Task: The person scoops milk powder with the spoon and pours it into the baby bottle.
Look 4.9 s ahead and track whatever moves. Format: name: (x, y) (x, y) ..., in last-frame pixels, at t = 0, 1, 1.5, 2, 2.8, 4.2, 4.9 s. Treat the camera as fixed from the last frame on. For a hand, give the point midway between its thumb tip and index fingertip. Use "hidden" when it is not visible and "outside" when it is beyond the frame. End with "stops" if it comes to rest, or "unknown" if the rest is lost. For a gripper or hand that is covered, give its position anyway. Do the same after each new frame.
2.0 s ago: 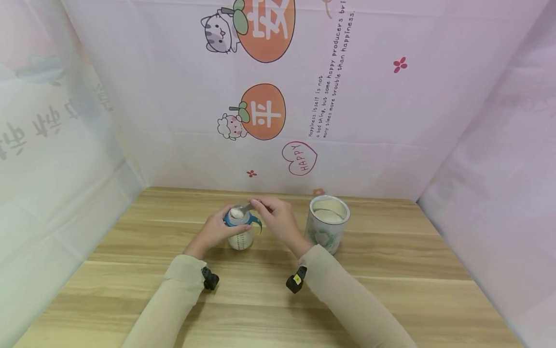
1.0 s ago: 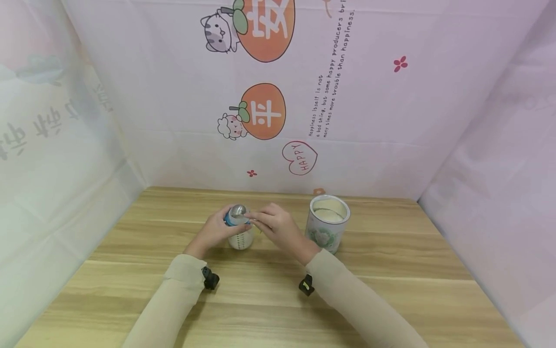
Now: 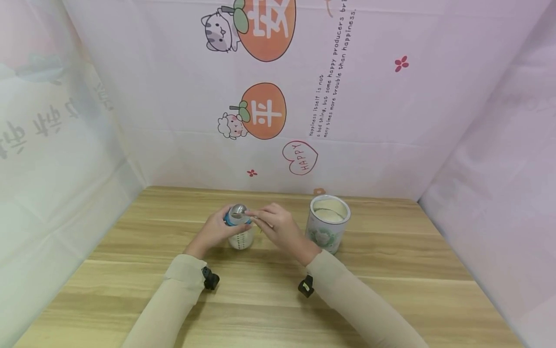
metal measuring spoon: (246, 213) (250, 205) (253, 203) (265, 201) (288, 199) (330, 198) (340, 205)
left hand: (252, 216) (252, 215) (252, 215) (253, 217) (253, 215) (301, 213) (327, 215)
right hand: (255, 217) (264, 200) (270, 194) (282, 192) (305, 190) (349, 188) (358, 196)

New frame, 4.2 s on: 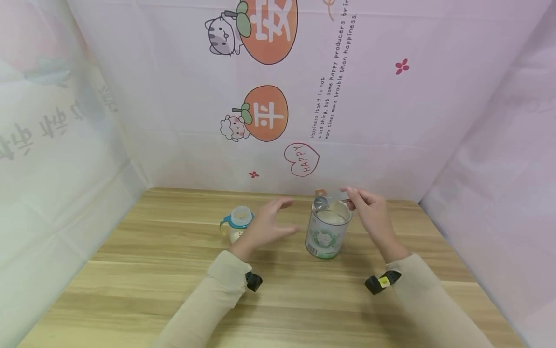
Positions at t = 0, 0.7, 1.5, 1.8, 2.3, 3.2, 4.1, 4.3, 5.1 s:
metal measuring spoon: (332, 199) (341, 206) (341, 210) (338, 212) (333, 214) (331, 214) (334, 213) (336, 211) (339, 207)
left hand: (302, 214) (329, 216) (335, 215) stops
right hand: (351, 189) (360, 197) (351, 203) (344, 205) (338, 209) (336, 219) (340, 203) (344, 201) (356, 197)

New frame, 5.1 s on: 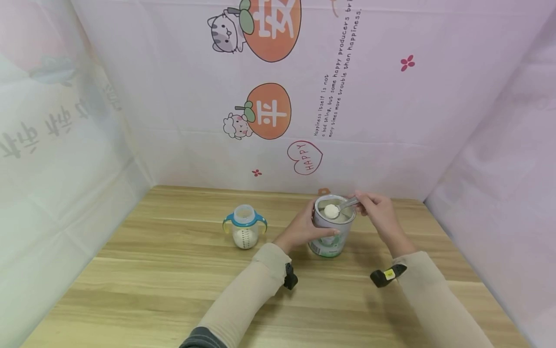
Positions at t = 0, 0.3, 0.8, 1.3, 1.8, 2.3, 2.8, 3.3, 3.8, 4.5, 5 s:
metal measuring spoon: (342, 206) (345, 205) (346, 206) (344, 206) (345, 206) (342, 201) (337, 196) (324, 193) (307, 194) (286, 198) (269, 200)
left hand: (337, 214) (338, 214) (337, 214) (337, 214) (339, 213) (335, 211) (317, 207) (294, 201) (272, 204) (256, 216) (256, 217)
right hand: (359, 195) (362, 196) (362, 197) (361, 197) (362, 196) (359, 192) (353, 186) (339, 182) (323, 182) (301, 186) (284, 188)

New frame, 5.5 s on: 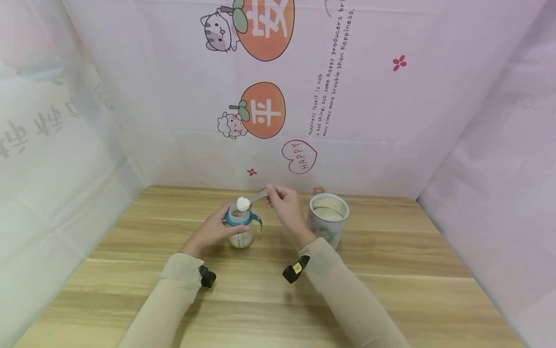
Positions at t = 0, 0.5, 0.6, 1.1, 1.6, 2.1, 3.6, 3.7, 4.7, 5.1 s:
metal measuring spoon: (254, 198) (248, 202) (248, 202) (246, 207) (247, 210) (245, 212) (249, 209) (248, 209) (264, 196) (275, 193)
right hand: (269, 188) (263, 191) (261, 192) (257, 199) (255, 210) (253, 218) (263, 204) (264, 203) (281, 188) (292, 183)

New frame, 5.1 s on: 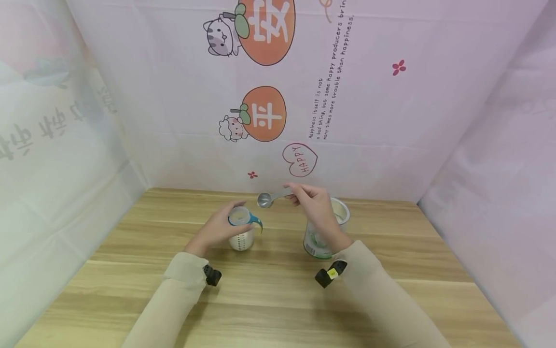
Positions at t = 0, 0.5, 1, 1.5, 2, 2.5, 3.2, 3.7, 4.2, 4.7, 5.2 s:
metal measuring spoon: (275, 195) (303, 191) (325, 197) (335, 203) (335, 207) (332, 211) (326, 213) (323, 214) (322, 215) (323, 214) (327, 209)
left hand: (255, 213) (271, 207) (297, 209) (315, 216) (329, 216) stops
right hand: (293, 186) (321, 180) (342, 185) (351, 193) (346, 200) (339, 204) (332, 207) (327, 212) (324, 213) (327, 209) (331, 201)

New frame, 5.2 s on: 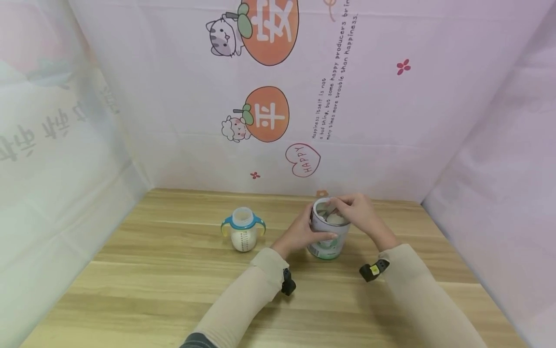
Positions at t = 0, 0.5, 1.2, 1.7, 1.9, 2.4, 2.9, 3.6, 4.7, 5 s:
metal measuring spoon: (330, 210) (335, 207) (339, 207) (340, 207) (339, 207) (342, 205) (342, 203) (333, 197) (288, 197) (277, 201)
left hand: (335, 218) (334, 218) (333, 218) (334, 217) (334, 217) (334, 218) (331, 214) (313, 204) (267, 205) (256, 212)
right hand: (335, 202) (346, 195) (351, 198) (353, 199) (354, 198) (360, 196) (360, 192) (351, 187) (303, 186) (293, 189)

